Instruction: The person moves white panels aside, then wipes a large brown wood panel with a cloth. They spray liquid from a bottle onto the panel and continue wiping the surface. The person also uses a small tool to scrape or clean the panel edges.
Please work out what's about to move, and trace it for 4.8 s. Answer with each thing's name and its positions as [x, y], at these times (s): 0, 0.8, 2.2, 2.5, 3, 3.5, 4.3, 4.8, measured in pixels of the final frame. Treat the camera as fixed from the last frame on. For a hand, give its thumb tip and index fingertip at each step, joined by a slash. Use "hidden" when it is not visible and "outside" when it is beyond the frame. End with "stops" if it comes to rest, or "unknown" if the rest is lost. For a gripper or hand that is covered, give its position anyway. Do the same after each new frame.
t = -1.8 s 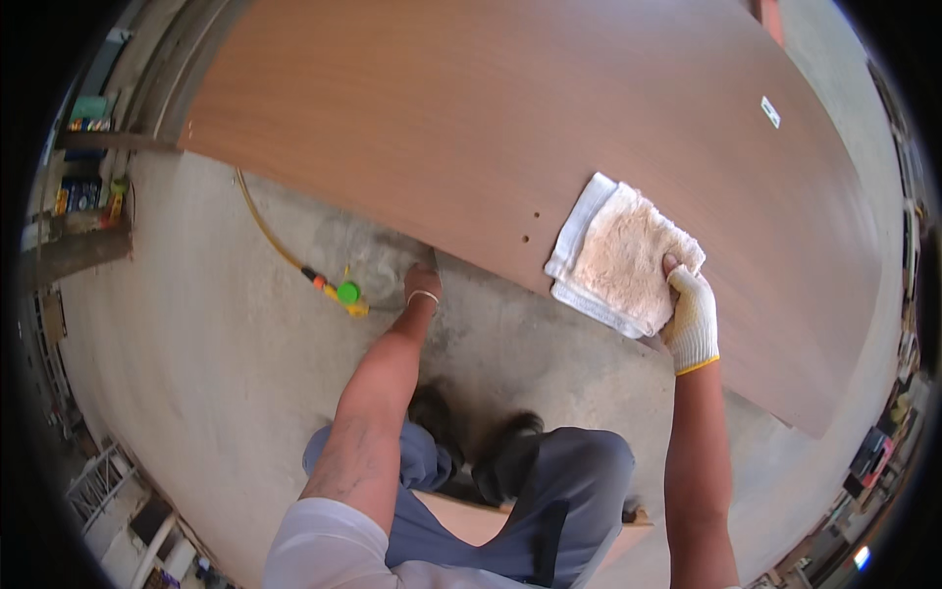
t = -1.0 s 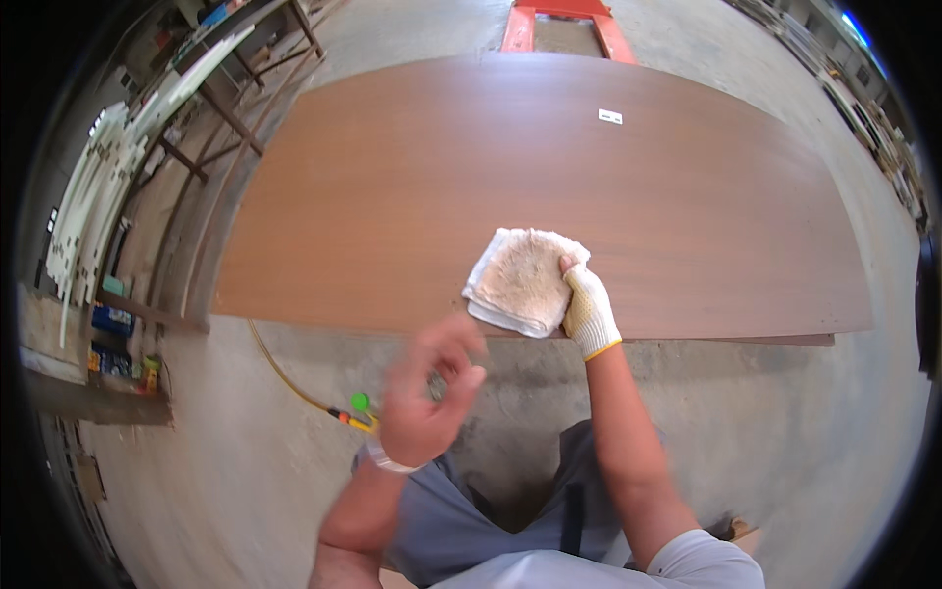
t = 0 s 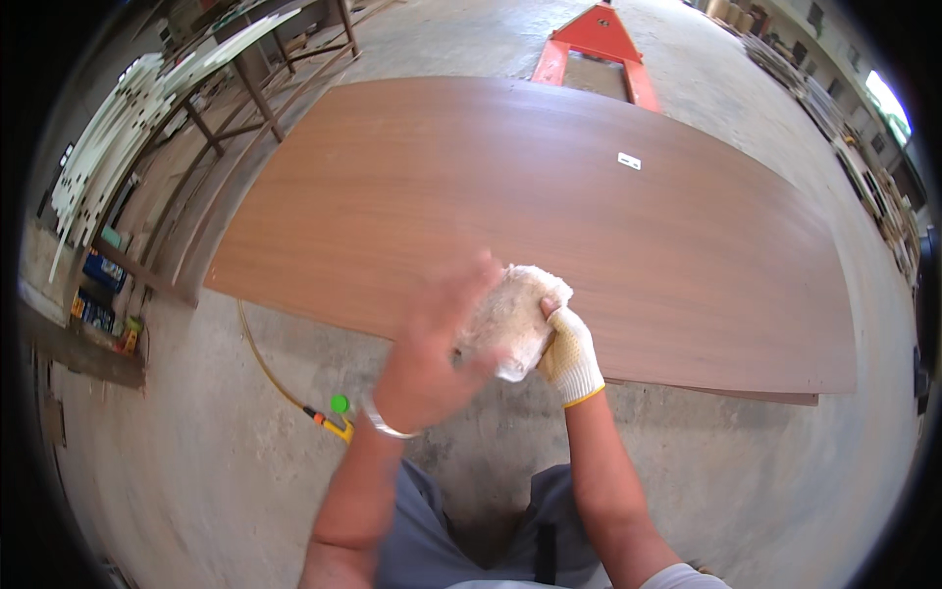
folded white cloth: [518, 317] [439, 302] [481, 353] [449, 335] [497, 326] [492, 326] [512, 326] [485, 350]
left hand: [513, 346]/[492, 262] [398, 327]/[433, 311] [447, 339]/[470, 323] [421, 329]/[445, 310] [512, 373]/[495, 321] [497, 354]/[486, 323] [416, 420]/[422, 400] [384, 405]/[354, 393]
right hand: [558, 298]/[537, 284] [441, 380]/[453, 328] [527, 335]/[522, 295] [510, 362]/[525, 305] [552, 329]/[506, 310] [523, 355]/[490, 321] [544, 326]/[530, 306] [511, 351]/[499, 328]

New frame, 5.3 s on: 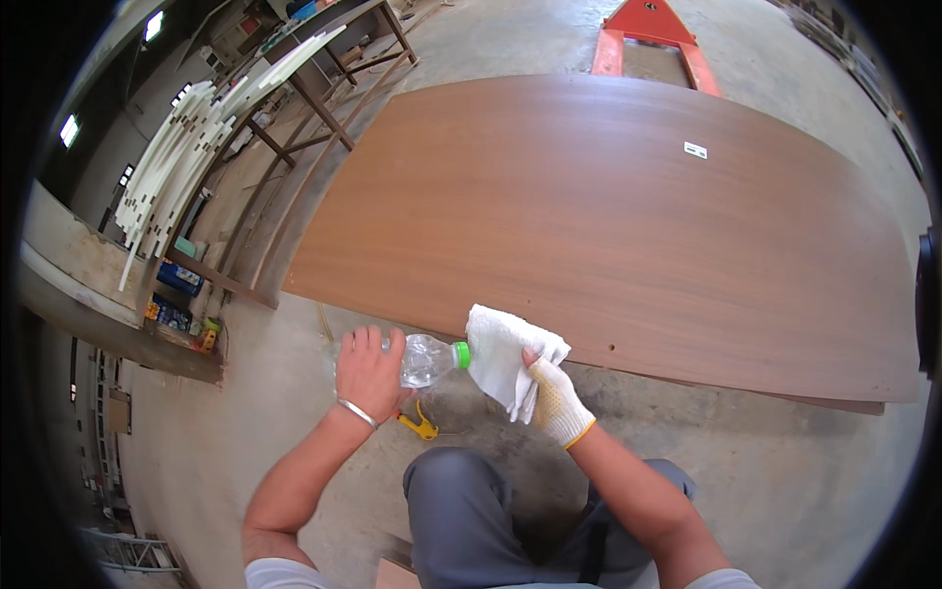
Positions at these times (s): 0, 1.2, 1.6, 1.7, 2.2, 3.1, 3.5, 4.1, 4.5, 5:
folded white cloth: [511, 355] [517, 344] [529, 338] [526, 340] [535, 346] [483, 374] [433, 383] [293, 279] [305, 243] [293, 288]
clear plastic bottle with green cap: [403, 361] [379, 312] [390, 342] [374, 327] [408, 325] [411, 388] [377, 418] [353, 430] [360, 439] [296, 357]
left hand: [408, 385]/[395, 338] [401, 342]/[399, 306] [415, 347]/[414, 336] [401, 328]/[400, 317] [439, 327]/[440, 316] [420, 410]/[393, 377] [388, 416]/[370, 407] [363, 424]/[350, 429] [377, 446]/[357, 445] [374, 385]/[374, 369]
right hand: [526, 348]/[510, 352] [534, 340]/[507, 338] [557, 320]/[527, 337] [556, 321]/[527, 337] [566, 321]/[521, 320] [522, 344]/[475, 345] [468, 354]/[443, 359] [302, 286]/[287, 274] [307, 220]/[306, 224] [303, 282]/[294, 280]

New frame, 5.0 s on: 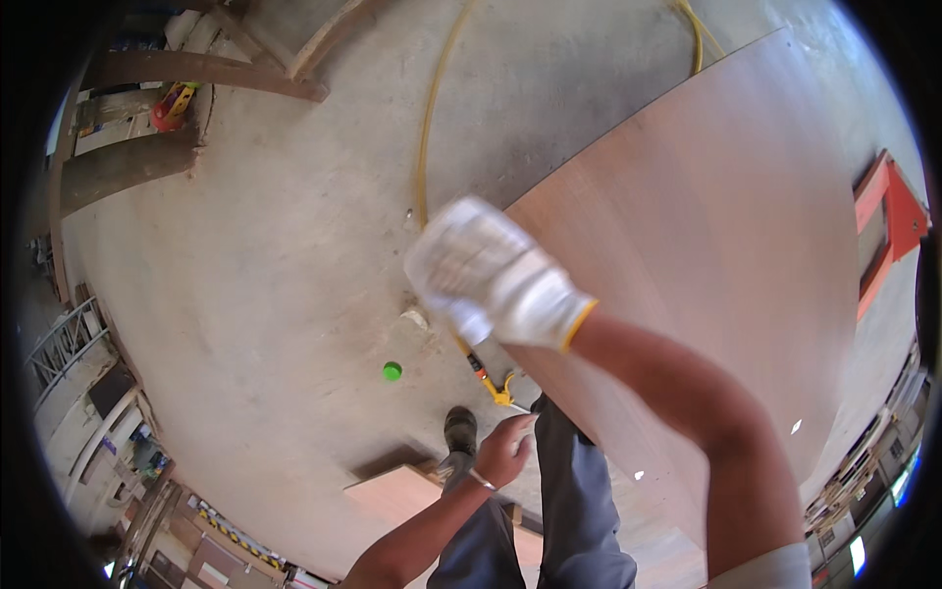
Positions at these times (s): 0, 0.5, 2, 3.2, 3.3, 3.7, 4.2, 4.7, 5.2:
folded white cloth: [459, 262] [632, 105] [775, 32] [747, 44] [747, 47] [769, 31] [860, 287] [695, 72] [775, 40]
left hand: [522, 438]/[528, 417] [699, 256]/[713, 226] [701, 240]/[714, 197] [695, 239]/[707, 198] [695, 241]/[706, 199] [690, 242]/[702, 200] [693, 245]/[709, 201] [691, 238]/[698, 197] [703, 239]/[710, 199]
right hand: [487, 265]/[463, 237] [634, 142]/[621, 98] [768, 38]/[769, 25] [738, 69]/[738, 44] [742, 69]/[739, 44] [766, 48]/[764, 25] [853, 281]/[861, 270] [698, 75]/[689, 42] [763, 52]/[762, 34]

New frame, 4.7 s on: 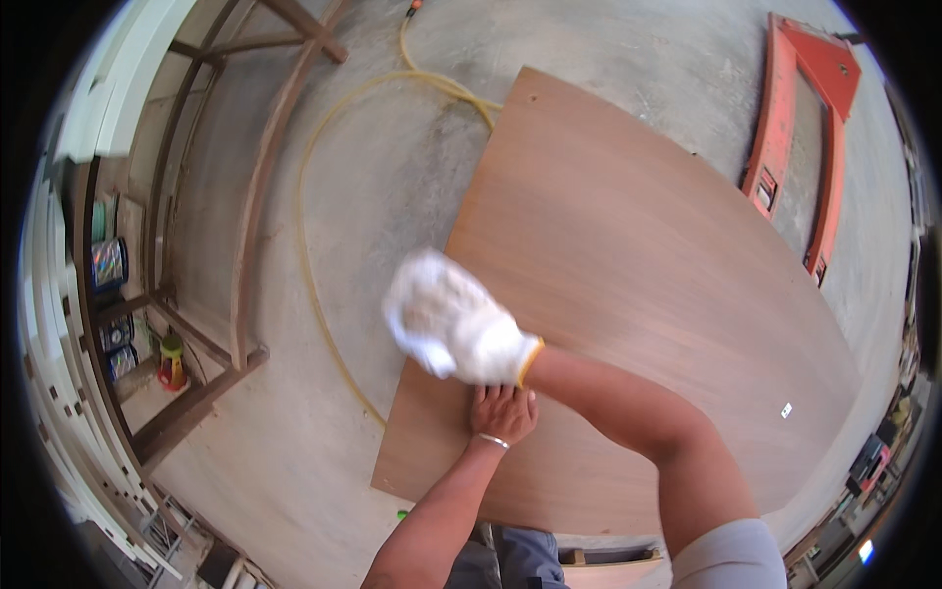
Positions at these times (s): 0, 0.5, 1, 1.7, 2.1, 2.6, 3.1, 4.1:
folded white cloth: [427, 306] [530, 102] [514, 135] [399, 407] [422, 348] [410, 481] [589, 516] [726, 529]
left hand: [531, 389]/[525, 350] [539, 388]/[533, 351] [542, 389]/[538, 350] [535, 556]/[540, 538] [484, 566]/[478, 554] [485, 570]/[479, 558] [438, 566]/[436, 554] [599, 528]/[612, 513]
right hand: [432, 306]/[413, 268] [523, 139]/[514, 109] [516, 175]/[501, 139] [419, 420]/[398, 393] [437, 372]/[415, 344] [437, 500]/[415, 493] [582, 535]/[576, 519] [718, 534]/[722, 526]

